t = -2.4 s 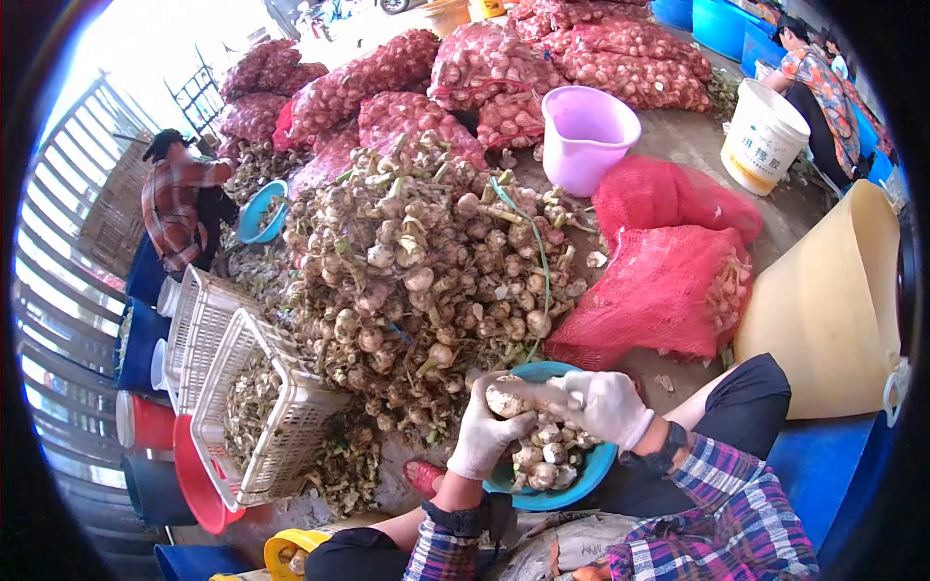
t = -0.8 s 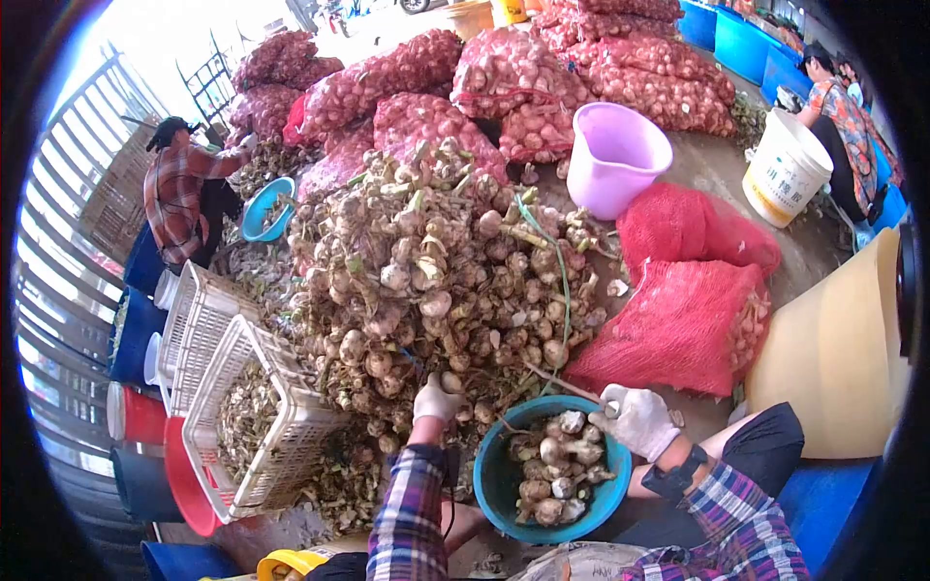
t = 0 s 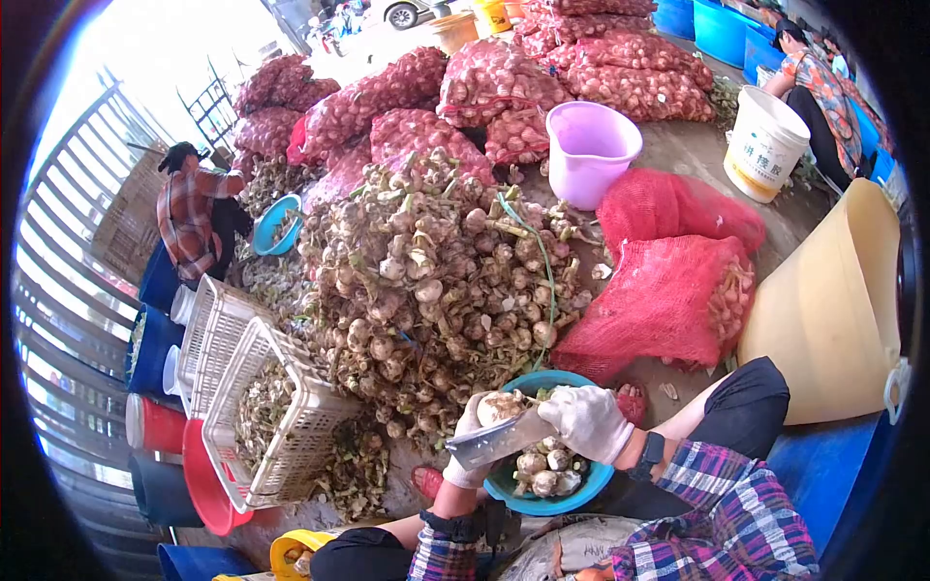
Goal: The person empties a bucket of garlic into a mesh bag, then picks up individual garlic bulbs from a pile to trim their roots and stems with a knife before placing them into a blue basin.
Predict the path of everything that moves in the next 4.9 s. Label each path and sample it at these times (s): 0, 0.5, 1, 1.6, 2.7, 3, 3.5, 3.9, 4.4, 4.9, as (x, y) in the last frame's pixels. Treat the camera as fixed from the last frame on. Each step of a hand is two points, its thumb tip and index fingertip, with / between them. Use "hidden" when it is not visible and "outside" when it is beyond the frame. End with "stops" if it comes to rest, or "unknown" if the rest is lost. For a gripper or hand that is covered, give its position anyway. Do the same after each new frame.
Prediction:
cleaver knife with wooden handle: (509, 436) (520, 395) (542, 377) (518, 403) (562, 388) (543, 370) (560, 319) (549, 358) (515, 427) (536, 359)
garlic bulb: (498, 411) (509, 436) hidden hidden hidden hidden hidden hidden hidden hidden
garlic bulb: hidden hidden hidden (498, 388) (512, 437) hidden hidden hidden hidden hidden
garlic bulb: hidden hidden hidden hidden hidden (467, 383) (509, 361) (505, 399) (501, 408) (507, 428)
left hand: (518, 421)/(499, 393) (531, 452)/(524, 429) (480, 402)/(475, 388) (518, 406)/(503, 376) (521, 463)/(538, 445) (484, 387)/(466, 389) (502, 382)/(499, 343) (535, 418)/(511, 378) (530, 426)/(507, 393) (531, 442)/(523, 436)
right hand: (552, 418)/(548, 413) (548, 409)/(559, 399) (563, 398)/(574, 386) (548, 405)/(551, 400) (581, 403)/(588, 392) (562, 393)/(578, 384) (548, 357)/(551, 357) (547, 394)/(559, 388) (553, 403)/(555, 400) (554, 405)/(562, 394)

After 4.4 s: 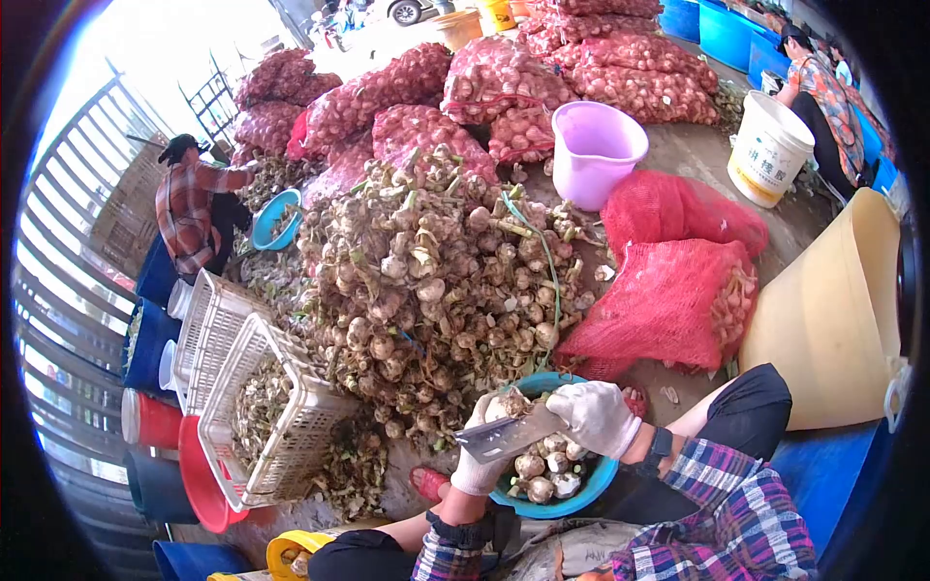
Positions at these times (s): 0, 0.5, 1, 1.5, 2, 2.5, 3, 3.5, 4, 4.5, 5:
cleaver knife with wooden handle: (519, 431) (541, 361) (552, 365) (556, 364) (513, 434) (547, 378) (559, 378) (546, 383) (556, 385) (556, 369) (549, 364)
garlic bulb: (506, 411) (511, 432) hidden hidden hidden hidden hidden hidden hidden hidden hidden
garlic bulb: hidden hidden hidden (443, 398) (501, 417) (497, 442) (512, 450) hidden hidden hidden hidden
left hand: (535, 430)/(512, 396) (536, 446)/(528, 440) (428, 409)/(410, 393) (438, 411)/(438, 407) (524, 426)/(504, 396) (525, 458)/(512, 422) (523, 464)/(522, 450) (536, 434)/(535, 439) (533, 442)/(533, 441) (544, 452)/(557, 434) (441, 419)/(420, 410)
right hand: (558, 407)/(560, 404) (559, 409)/(567, 398) (572, 388)/(584, 378) (558, 392)/(573, 384) (554, 425)/(555, 422) (578, 382)/(582, 382) (580, 401)/(591, 387) (571, 406)/(582, 394) (565, 408)/(578, 395) (558, 393)/(576, 385) (556, 391)/(574, 385)

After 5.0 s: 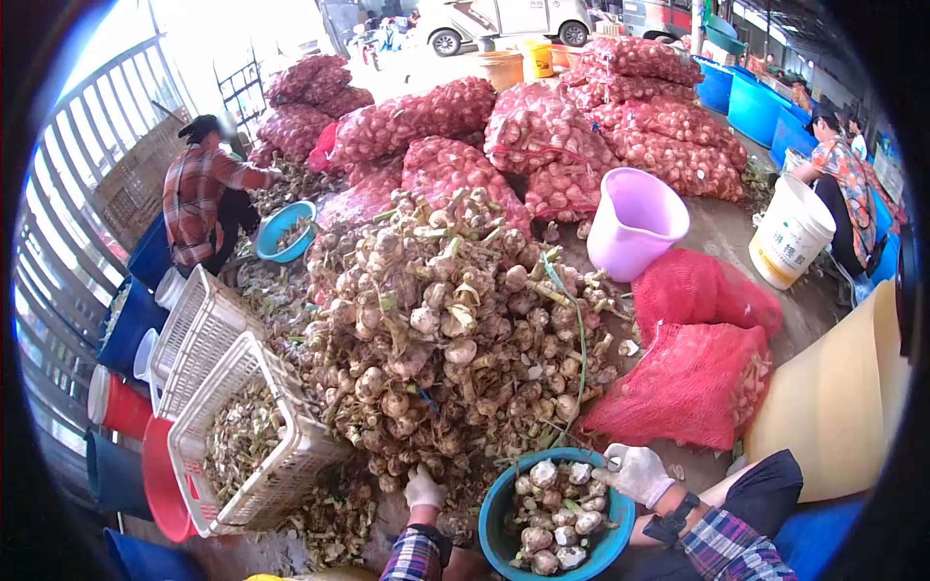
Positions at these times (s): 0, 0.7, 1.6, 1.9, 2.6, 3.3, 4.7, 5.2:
cleaver knife with wooden handle: (584, 446) (587, 426) (539, 543) (585, 479) (574, 472) (588, 471) (584, 483) (577, 464)
garlic bulb: hidden (557, 493) (530, 524) (546, 546) (529, 536) hidden hidden hidden
left hand: (444, 481)/(421, 467) (552, 503)/(533, 458) (534, 515)/(539, 504) (563, 552)/(553, 523) (552, 554)/(541, 522) (449, 488)/(425, 478) (556, 559)/(571, 542) (457, 490)/(450, 488)
right hand: (590, 474)/(606, 468) (576, 481)/(574, 470) (587, 527)/(588, 525) (608, 484)/(608, 485) (596, 493)/(607, 490) (597, 494)/(605, 483) (604, 497)/(603, 490) (592, 483)/(602, 474)

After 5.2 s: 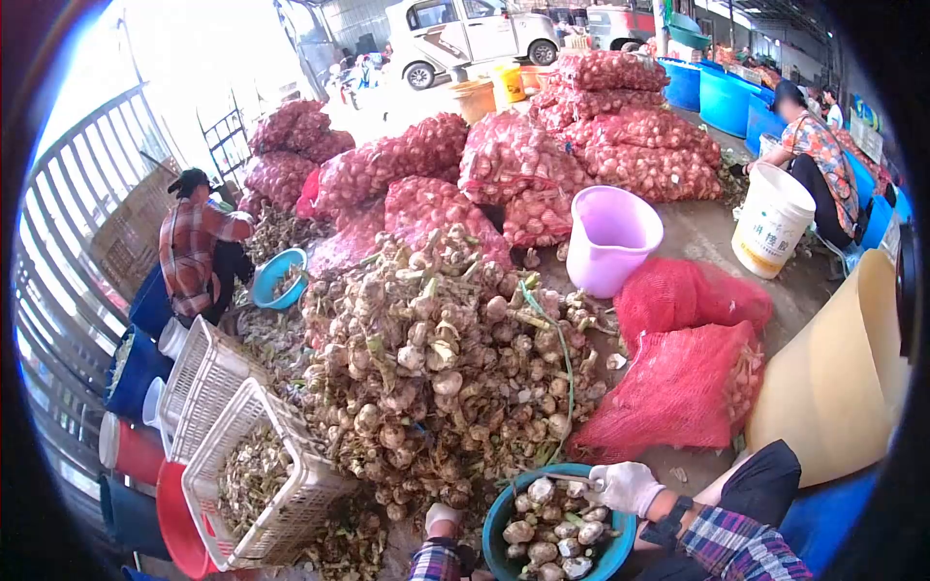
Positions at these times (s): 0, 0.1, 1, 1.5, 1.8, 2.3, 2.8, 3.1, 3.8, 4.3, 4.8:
cleaver knife with wooden handle: (567, 478) (563, 475) (553, 531) (537, 551) (574, 482) (568, 484) (574, 484) (579, 465) (612, 446) (586, 459) (567, 475)
garlic bulb: hidden hidden (552, 533) (538, 535) (544, 553) (533, 545) (527, 553) (539, 549) (589, 505) (559, 520) (556, 524)
left hand: (460, 512)/(454, 512) (474, 507)/(473, 508) (559, 544)/(549, 503) (523, 516)/(542, 505) (559, 556)/(546, 519) (548, 549)/(537, 510) (534, 558)/(536, 535) (546, 545)/(530, 503) (549, 512)/(551, 493) (540, 521)/(544, 501) (549, 520)/(541, 515)
right hand: (582, 494)/(592, 485) (575, 490)/(588, 481) (586, 527)/(592, 518) (581, 530)/(581, 528) (603, 485)/(604, 484) (594, 491)/(599, 487) (589, 516)/(597, 503) (578, 508)/(581, 498) (590, 498)/(587, 501) (575, 514)/(573, 501) (570, 517)/(576, 499)

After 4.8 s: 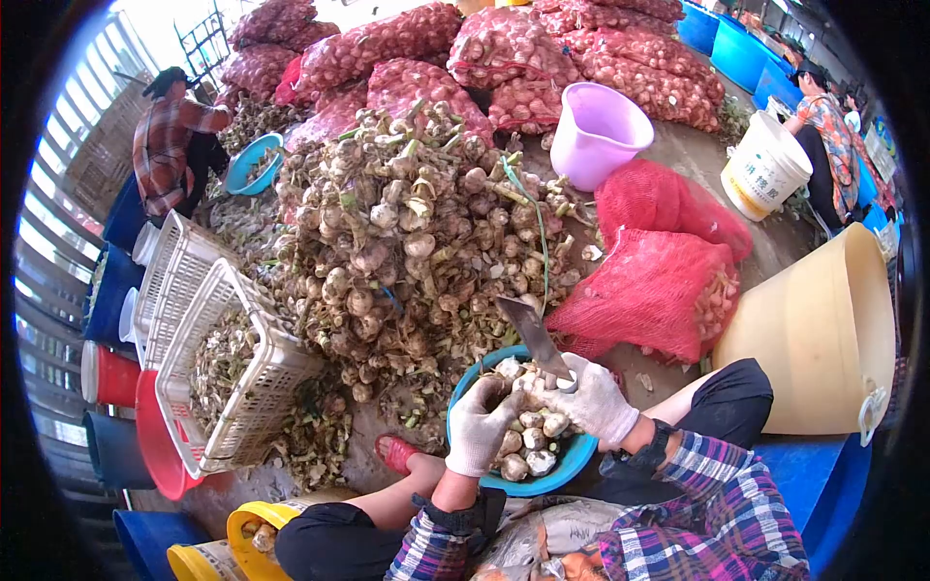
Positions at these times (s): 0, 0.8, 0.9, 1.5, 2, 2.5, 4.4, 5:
cleaver knife with wooden handle: (539, 344) (660, 162) (656, 207) (591, 302) (536, 314) (647, 171) (495, 429) (515, 396)
garlic bulb: (529, 389) (629, 78) (608, 85) hidden hidden hidden hidden hidden
garlic bulb: hidden hidden hidden (383, 397) (522, 375) (594, 85) hidden hidden
garlic bulb: hidden hidden hidden hidden hidden (348, 377) (480, 413) (489, 427)
left hand: (518, 394)/(510, 389) (442, 380)/(444, 378) (421, 378)/(421, 373) (391, 389)/(373, 387) (525, 395)/(501, 350) (364, 380)/(353, 383) (501, 426)/(498, 405) (517, 446)/(503, 412)
right hand: (540, 392)/(547, 373) (637, 196)/(635, 196) (633, 251)/(629, 252) (582, 347)/(587, 355) (529, 361)/(528, 357) (634, 198)/(622, 208) (539, 409)/(532, 402) (555, 390)/(550, 386)

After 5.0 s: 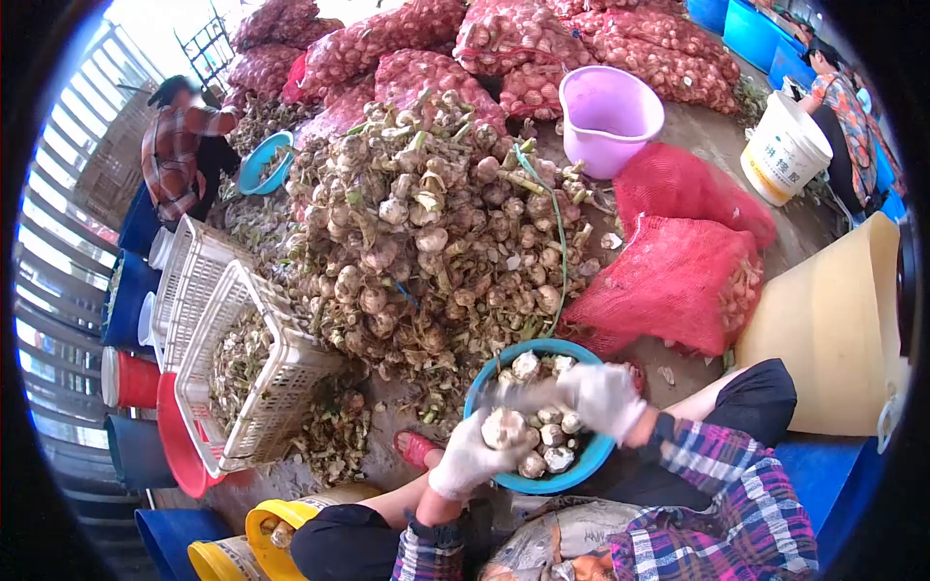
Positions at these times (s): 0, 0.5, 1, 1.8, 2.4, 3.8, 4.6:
cleaver knife with wooden handle: (530, 395) (518, 421) (539, 377) (532, 388) (544, 353) (532, 356) (484, 440)
garlic bulb: (503, 428) (489, 416) (496, 424) (506, 418) (562, 441) hidden hidden
garlic bulb: hidden hidden hidden hidden hidden (437, 349) (473, 406)
left hand: (531, 450)/(517, 414) (514, 437)/(508, 419) (521, 442)/(515, 408) (526, 438)/(532, 430) (437, 335)/(427, 341) (453, 364)/(423, 336) (489, 421)/(470, 385)
right hand: (572, 389)/(567, 385) (556, 407)/(558, 404) (576, 381)/(576, 375) (564, 396)/(570, 390) (559, 379)/(568, 369) (542, 374)/(552, 369) (530, 418)/(528, 410)

